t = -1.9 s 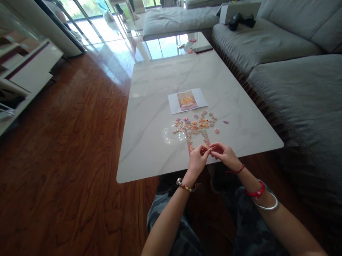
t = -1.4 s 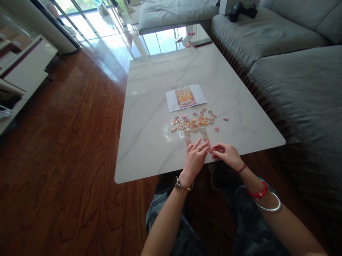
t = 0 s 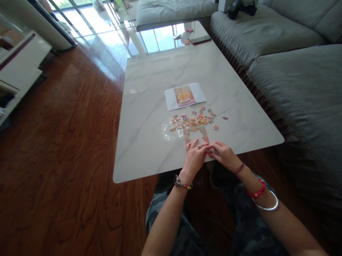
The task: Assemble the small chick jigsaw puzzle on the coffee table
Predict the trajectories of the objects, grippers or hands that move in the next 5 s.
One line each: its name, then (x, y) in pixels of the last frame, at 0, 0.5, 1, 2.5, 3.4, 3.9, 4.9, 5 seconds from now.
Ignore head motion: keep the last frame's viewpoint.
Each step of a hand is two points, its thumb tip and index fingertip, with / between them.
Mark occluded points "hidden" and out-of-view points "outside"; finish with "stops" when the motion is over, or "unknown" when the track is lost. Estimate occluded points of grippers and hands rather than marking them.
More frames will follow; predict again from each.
purple puzzle piece: (225, 117) (225, 117) (225, 117) (225, 117) (225, 117) (222, 119) (214, 118) (214, 119)
left hand: (207, 152)/(211, 148) (209, 154)/(211, 149) (208, 152)/(211, 149) (203, 133)/(203, 133) (168, 126)/(169, 119) (170, 130)/(171, 125) (184, 129)/(185, 124) (185, 129)/(186, 124)
right hand: (210, 153)/(208, 150) (212, 152)/(212, 154) (211, 152)/(213, 154) (213, 122)/(210, 124) (223, 114)/(223, 112) (224, 118)/(225, 116) (217, 119)/(215, 117) (217, 118)/(214, 116)

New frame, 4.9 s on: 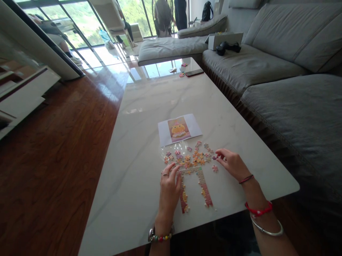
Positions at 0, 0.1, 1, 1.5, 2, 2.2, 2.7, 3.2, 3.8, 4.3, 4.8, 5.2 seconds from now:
purple puzzle piece: (214, 158) (214, 159) (216, 158) (217, 160) (216, 161) (217, 160) (217, 161) (221, 160) (221, 157) (195, 181) (188, 211) (188, 217)
left hand: (179, 174)/(180, 166) (180, 175)/(182, 167) (175, 175)/(176, 167) (174, 178)/(175, 169) (172, 177)/(173, 169) (172, 177)/(173, 169) (171, 177)/(173, 169) (171, 177)/(173, 169) (171, 177)/(173, 169) (170, 179)/(172, 170) (168, 182)/(171, 174) (173, 188)/(176, 179)
right hand: (217, 158)/(215, 155) (217, 158)/(214, 155) (219, 159)/(218, 160) (220, 161)/(219, 162) (218, 161)/(219, 162) (219, 161)/(220, 162) (219, 160)/(219, 162) (221, 159)/(218, 156) (219, 158)/(222, 156) (194, 179)/(197, 180) (190, 210)/(190, 213) (191, 214)/(191, 219)

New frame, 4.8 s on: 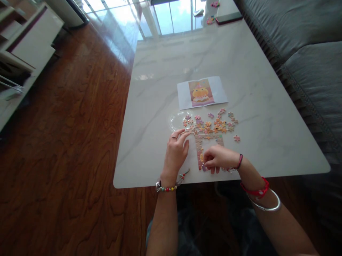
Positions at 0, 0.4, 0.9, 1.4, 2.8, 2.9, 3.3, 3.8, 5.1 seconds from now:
purple puzzle piece: (205, 168) (204, 172) (202, 173) (205, 168) (241, 129) stops
left hand: (187, 141)/(191, 134) (192, 148)/(194, 140) (190, 148)/(193, 141) (190, 147)/(193, 139) (178, 126)/(179, 118) (178, 127)/(179, 118) (172, 123)/(173, 121) (176, 126)/(177, 125) (172, 131)/(174, 130)
right hand: (206, 168)/(206, 170) (206, 171)/(206, 175) (205, 170)/(206, 175) (208, 166)/(211, 169) (234, 110)/(233, 110) (235, 109)/(233, 110) (245, 103)/(244, 104) (254, 107)/(250, 108) (222, 124)/(218, 122)

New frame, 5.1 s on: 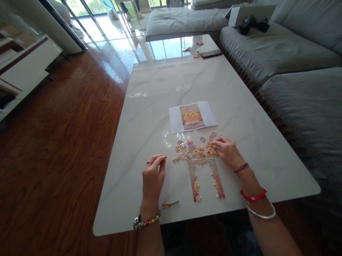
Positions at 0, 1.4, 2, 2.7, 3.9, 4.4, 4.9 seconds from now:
orange puzzle piece: hidden hidden hidden (207, 146) (202, 193) (201, 194) (200, 202)
left hand: (165, 160)/(167, 159) (166, 161)/(168, 159) (168, 161)/(170, 160) (160, 168)/(164, 166) (178, 177)/(183, 176) (183, 187)/(190, 186) (194, 190)/(198, 186)
right hand: (215, 148)/(211, 145) (216, 147)/(215, 148) (208, 148)/(210, 150) (207, 148)/(209, 148) (204, 192)/(202, 192) (205, 193)/(203, 193) (207, 205)/(204, 208)

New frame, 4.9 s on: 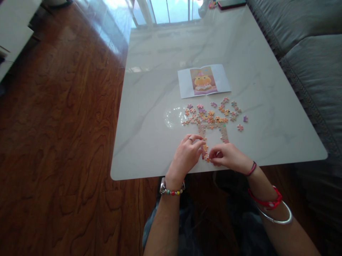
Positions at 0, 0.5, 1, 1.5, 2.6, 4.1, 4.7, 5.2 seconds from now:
orange puzzle piece: (207, 159) (210, 159) (209, 163) (231, 146) (246, 112) (249, 112) stops
pink puzzle piece: (240, 128) (240, 128) (240, 128) (240, 128) (240, 128) (225, 153) (231, 141) (238, 127)
left hand: (202, 149)/(206, 145) (203, 148)/(208, 144) (202, 145)/(206, 143) (205, 145)/(208, 143) (191, 119)/(182, 104) (202, 137)/(203, 129) (194, 143)/(197, 137) (192, 132)/(194, 122)
right hand: (213, 161)/(211, 163) (213, 162)/(208, 159) (211, 164)/(209, 163) (232, 146)/(229, 143) (251, 110)/(249, 112) (225, 154)/(222, 154) (233, 142)/(231, 143) (239, 126)/(237, 127)

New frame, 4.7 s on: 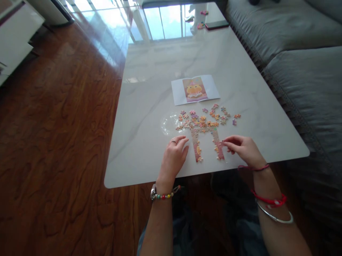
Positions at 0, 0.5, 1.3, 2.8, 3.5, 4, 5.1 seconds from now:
purple puzzle piece: (235, 122) (235, 122) (236, 122) (199, 166) (200, 164) (201, 164) (225, 160)
pink puzzle piece: (221, 144) (228, 131) (228, 127) stops
left hand: (187, 147)/(190, 141) (185, 136)/(186, 127) (184, 131)/(184, 122) (195, 160)/(199, 157) (196, 159)/(199, 158) (196, 158)/(199, 158) (217, 164)/(221, 157)
right hand: (223, 144)/(222, 145) (228, 129)/(227, 130) (233, 123)/(234, 121) (202, 163)/(199, 164) (202, 168)/(200, 166) (206, 167)/(200, 164) (228, 164)/(223, 159)

